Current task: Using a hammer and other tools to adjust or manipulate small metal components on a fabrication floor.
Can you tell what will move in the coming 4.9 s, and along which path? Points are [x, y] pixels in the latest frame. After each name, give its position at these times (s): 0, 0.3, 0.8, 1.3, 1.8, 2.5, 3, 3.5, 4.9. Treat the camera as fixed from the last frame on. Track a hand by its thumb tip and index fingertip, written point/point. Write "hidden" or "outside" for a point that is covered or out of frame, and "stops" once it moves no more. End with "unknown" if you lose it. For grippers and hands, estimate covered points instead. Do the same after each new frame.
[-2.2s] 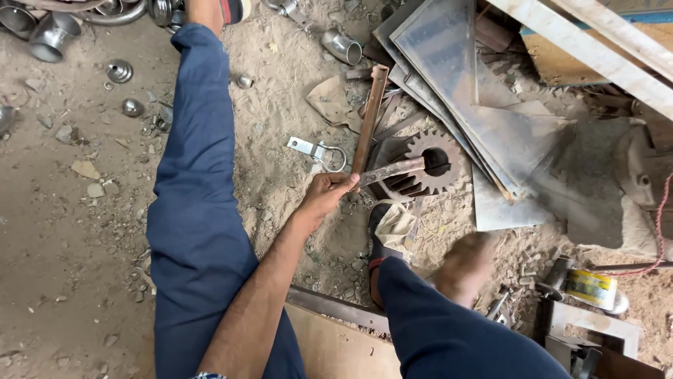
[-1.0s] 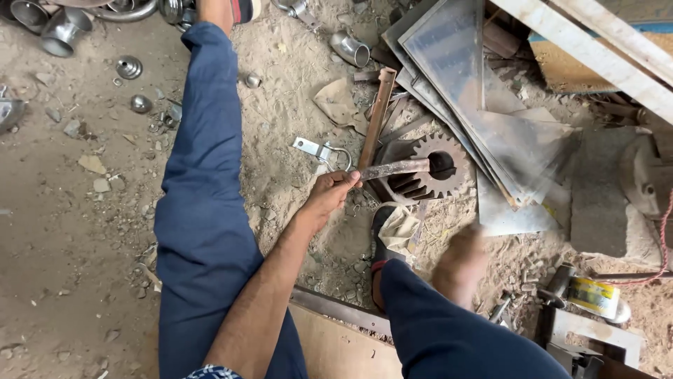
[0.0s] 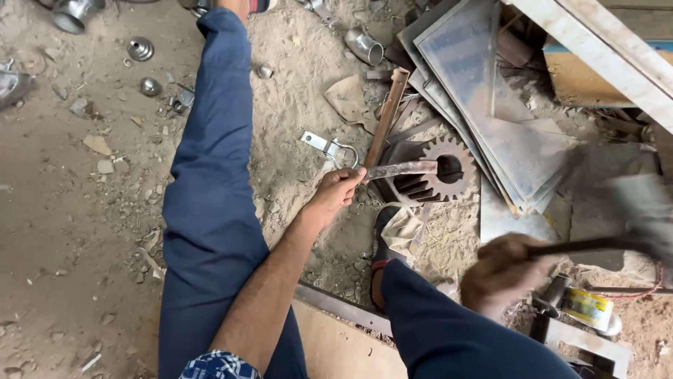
curved flat metal strip: [400, 168] [395, 165] [395, 168] [405, 164] [429, 169] [422, 192] [366, 85] outside outside
ball-peen hammer: [594, 245] [445, 193] [446, 204] [433, 208] [466, 266] [483, 245] [471, 236] [460, 229] [451, 199]
left hand: [365, 170]/[365, 182] [363, 170]/[356, 179] [362, 169]/[354, 176] [362, 166]/[349, 173] [413, 191]/[413, 156] [390, 165]/[404, 176] [335, 116]/[356, 120] [353, 181]/[366, 185] [353, 157]/[361, 157]
right hand: [490, 237]/[492, 226] [447, 231]/[447, 234] [457, 240]/[461, 250] [440, 246]/[443, 247] [456, 299]/[454, 302] [458, 279]/[449, 283] unknown

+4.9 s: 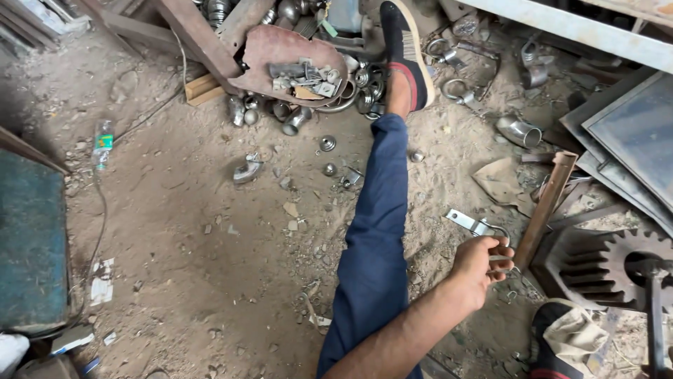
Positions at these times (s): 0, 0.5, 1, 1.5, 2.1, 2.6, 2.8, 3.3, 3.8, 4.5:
ball-peen hammer: [655, 316] [658, 330] [671, 334] [662, 331] outside outside outside outside [655, 341] outside
small shiny steel ball cap: [416, 156] hidden hidden hidden [639, 257] [633, 258] [629, 259] [626, 259] [512, 197] [541, 208]
left hand: [493, 242]/[503, 242] [422, 161]/[422, 154] [422, 164]/[422, 165] [443, 163]/[440, 156] [624, 287]/[632, 253] [624, 290]/[624, 222] [621, 292]/[623, 225] [619, 290]/[622, 228] [485, 199]/[492, 198] [537, 227]/[538, 211]
right hand: [645, 344]/[662, 341] outside/[666, 376] outside/[667, 377] outside/[657, 378] outside outside outside outside outside/[646, 377] outside

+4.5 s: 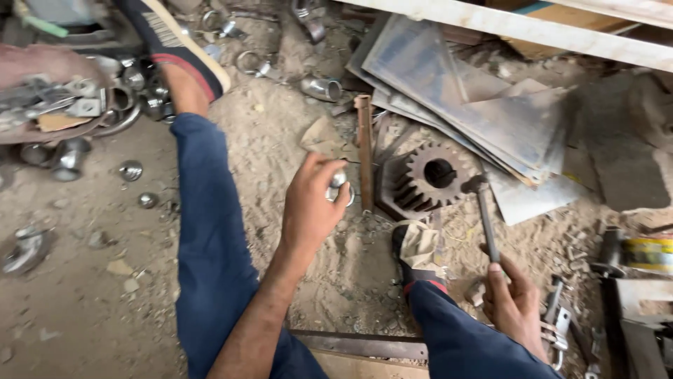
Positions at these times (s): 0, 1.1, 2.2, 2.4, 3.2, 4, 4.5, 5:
ball-peen hammer: [487, 223] [358, 234] [333, 224] [332, 224] [324, 230] [323, 233] [325, 228] [324, 221]
beige cloth rag: [421, 246] [416, 241] [424, 253] [413, 281] [491, 184] [412, 182] [425, 179] [468, 216]
left hand: [350, 180]/[347, 163] [319, 199]/[324, 196] [282, 190]/[288, 195] [278, 190]/[286, 194] [277, 192]/[284, 194] [281, 192]/[286, 198] [279, 188]/[285, 191] [276, 182]/[287, 191]
right hand: [492, 268]/[485, 249] [444, 238]/[440, 241] [447, 271]/[444, 262] [449, 293]/[443, 286] [506, 188]/[505, 182] [420, 203]/[416, 208] [437, 179]/[433, 174] [487, 211]/[473, 208]

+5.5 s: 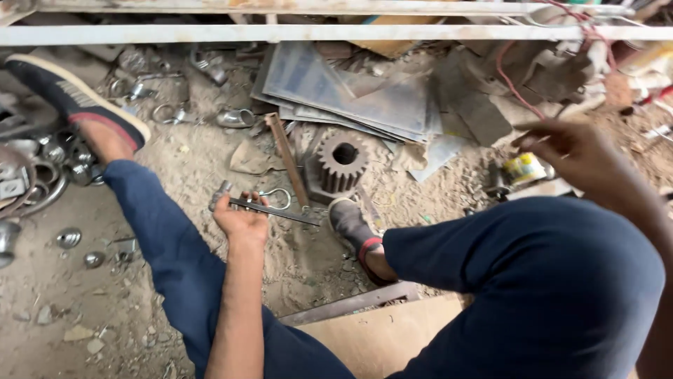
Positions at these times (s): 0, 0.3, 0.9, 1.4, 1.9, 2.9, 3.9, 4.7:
ball-peen hammer: [268, 211] [269, 205] [305, 216] [315, 226] [324, 228] [337, 234] stops
dark flanged grinder handle: [496, 179] [496, 179] [496, 179] [496, 179] [496, 179] [494, 179] [443, 147] [345, 201]
left hand: [223, 194]/[241, 194] [245, 191]/[236, 181] [294, 205]/[269, 192] [291, 218]/[270, 218] [309, 216]/[285, 193] [302, 227]/[277, 198] [300, 206]/[281, 188] [332, 224]/[333, 198]
right hand: [526, 147]/[518, 127] [665, 123]/[641, 108] [337, 232]/[337, 217] [345, 234]/[341, 223] [342, 236]/[341, 229] [495, 179]/[497, 181] [456, 152]/[458, 156] [362, 215]/[356, 191]

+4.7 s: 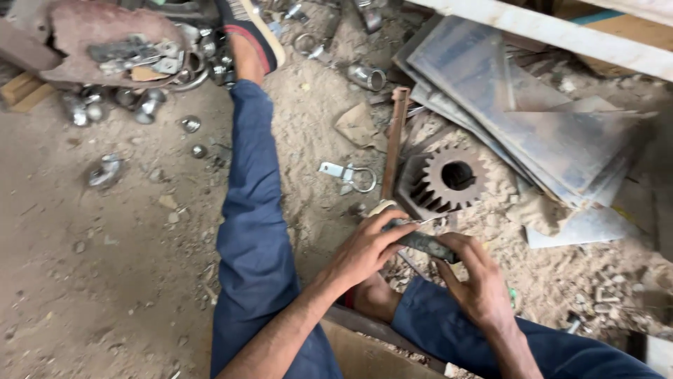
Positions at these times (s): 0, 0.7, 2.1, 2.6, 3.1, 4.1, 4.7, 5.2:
dark flanged grinder handle: [423, 242] [454, 241] [465, 241] [575, 266] [543, 259] [429, 242] [445, 230] [450, 236]
left hand: [400, 250]/[417, 226] [404, 239]/[408, 227] [379, 222]/[380, 211] unknown
right hand: [435, 265]/[444, 237] [474, 251]/[467, 250] [480, 250]/[472, 245] [502, 242]/[496, 226] [508, 240]/[496, 235] [465, 228]/[454, 250] [475, 233]/[466, 236] [471, 237]/[465, 240]

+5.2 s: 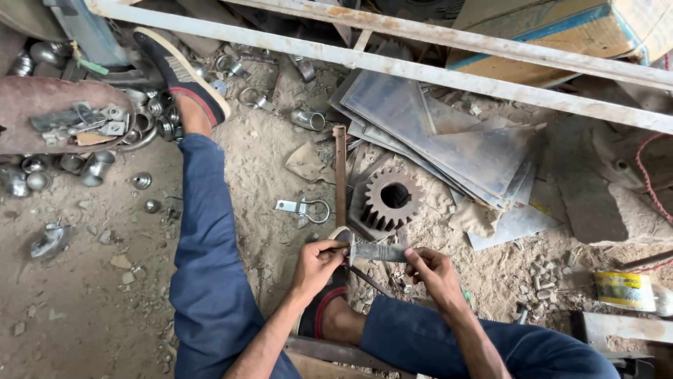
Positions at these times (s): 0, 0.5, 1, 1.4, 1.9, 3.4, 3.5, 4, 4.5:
dark flanged grinder handle: [379, 253] [394, 248] [392, 251] [387, 256] [403, 266] [495, 267] [494, 266] [470, 271] [458, 242]
small whitish metal piece: hidden hidden hidden hidden hidden hidden hidden [392, 289] [318, 260]
left hand: [345, 251]/[347, 243] [444, 255]/[407, 187] [331, 260]/[320, 220] [276, 269]/[270, 233] [403, 277]/[383, 203] [420, 295]/[427, 283] [420, 297]/[418, 286] [384, 282]/[383, 286] [312, 251]/[319, 250]
right hand: [410, 252]/[407, 257] [424, 253]/[424, 255] [423, 275]/[422, 277] [431, 304]/[429, 305] [439, 272]/[437, 272] [533, 244]/[524, 259] [533, 244]/[524, 261] [512, 246]/[514, 246] [478, 247]/[481, 244]

